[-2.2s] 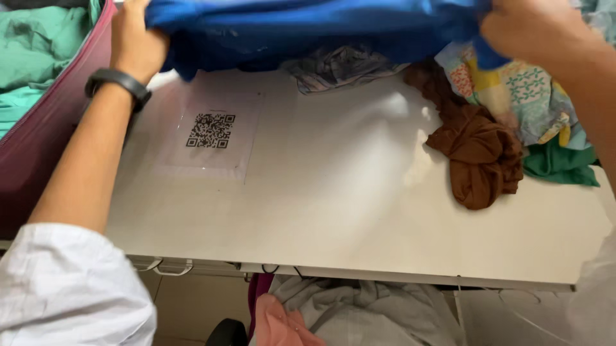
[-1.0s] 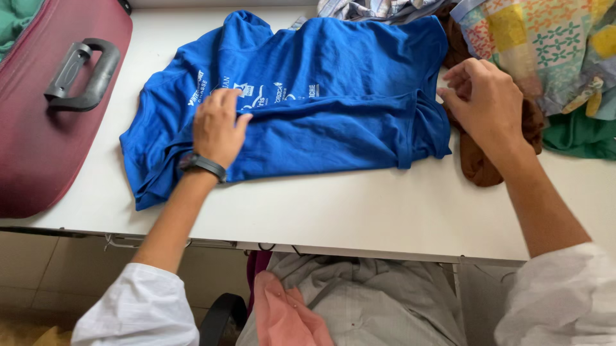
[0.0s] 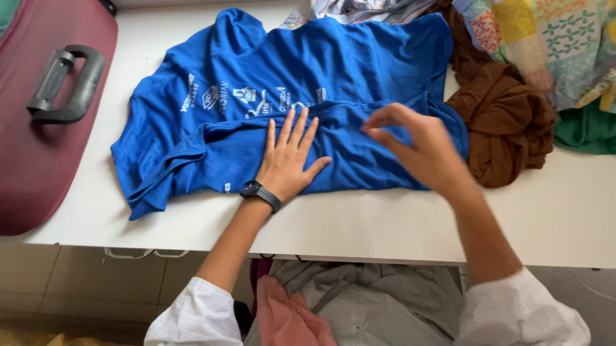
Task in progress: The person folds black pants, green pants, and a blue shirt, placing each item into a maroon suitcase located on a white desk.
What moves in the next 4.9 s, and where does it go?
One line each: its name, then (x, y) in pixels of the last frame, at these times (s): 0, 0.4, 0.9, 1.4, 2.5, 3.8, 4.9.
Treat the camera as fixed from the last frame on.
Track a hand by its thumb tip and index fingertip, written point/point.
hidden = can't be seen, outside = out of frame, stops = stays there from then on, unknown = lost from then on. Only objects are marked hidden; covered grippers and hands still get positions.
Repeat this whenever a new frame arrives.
blue T-shirt with white print: (289, 111) (289, 129) (299, 124) (291, 129) (267, 138) (269, 136) (251, 160)
left hand: (330, 161)/(314, 117) (283, 185)/(283, 158) (134, 140)/(134, 130) (259, 115)/(242, 93) (257, 130)/(241, 99) (213, 66)/(206, 69) (256, 147)/(257, 119)
right hand: (368, 136)/(369, 124) (294, 146)/(288, 114) (295, 148)/(289, 118) (295, 145)/(291, 118) (337, 113)/(350, 86) (385, 57)/(396, 53) (255, 145)/(270, 110)

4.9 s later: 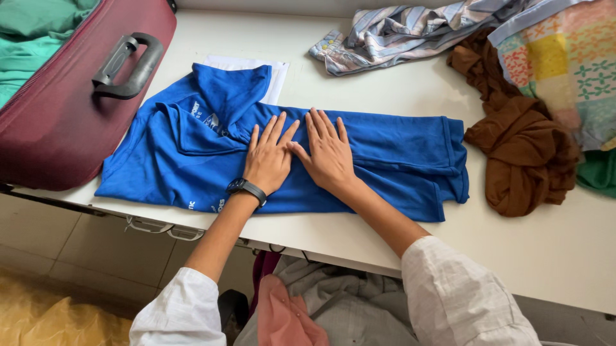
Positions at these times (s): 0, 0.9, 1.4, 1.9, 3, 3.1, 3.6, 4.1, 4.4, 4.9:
blue T-shirt with white print: (284, 159) (299, 165) (306, 169) (305, 169) (310, 166) (309, 165) (295, 163) (242, 156) (237, 159) (312, 173)
left hand: (291, 147)/(296, 121) (214, 62)/(206, 60) (174, 156)/(160, 154) (243, 189)/(237, 184) (200, 145)/(184, 131) (265, 142)/(255, 121) (304, 163)/(300, 124) (250, 153)/(246, 119) (259, 158)/(247, 121) (368, 185)/(357, 143)
right hand: (291, 145)/(310, 114) (328, 153)/(342, 119) (330, 155)/(342, 122) (330, 156)/(342, 123) (332, 154)/(344, 121) (332, 154)/(344, 121) (351, 135)/(359, 117) (344, 141)/(386, 138) (344, 148)/(364, 148) (474, 105)/(463, 106)

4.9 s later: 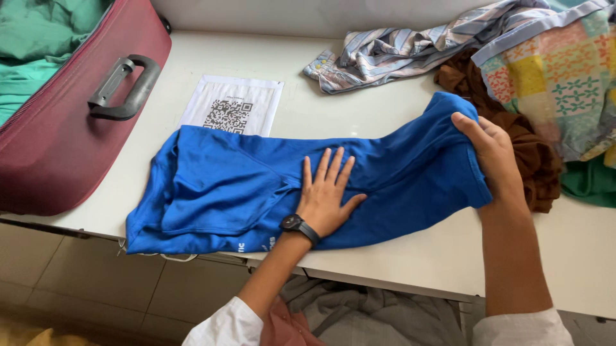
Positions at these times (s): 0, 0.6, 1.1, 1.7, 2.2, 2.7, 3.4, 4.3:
blue T-shirt with white print: (308, 187) (275, 198) (272, 200) (269, 198) (319, 207) (313, 200) (311, 201) (295, 192)
left hand: (363, 197)/(350, 157) (273, 176)/(298, 173) (278, 191)/(258, 161) (298, 195)/(287, 161) (372, 206)/(355, 172) (272, 192)/(275, 167) (346, 205)/(322, 168) (295, 196)/(307, 187)
right hand: (459, 118)/(448, 119) (317, 187)/(332, 154) (374, 201)/(398, 176) (370, 201)/(406, 176) (436, 195)/(416, 191) (324, 186)/(332, 154) (384, 183)/(390, 165) (360, 209)/(346, 177)

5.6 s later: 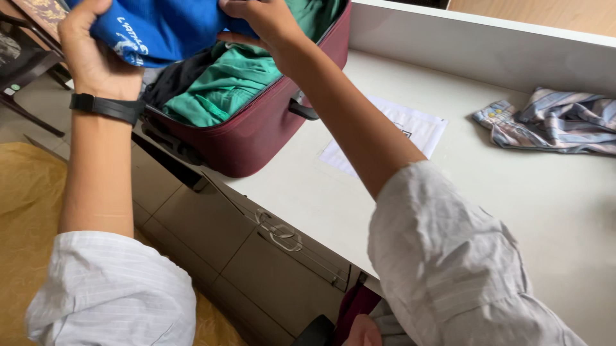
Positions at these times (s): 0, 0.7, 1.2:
blue T-shirt with white print: (168, 24) (176, 69) (176, 69)
left hand: (108, 6)/outside (188, 96)/(171, 108) (435, 167)/(432, 139)
right hand: (224, 2)/outside (233, 94)/(228, 83) (426, 183)/(435, 153)

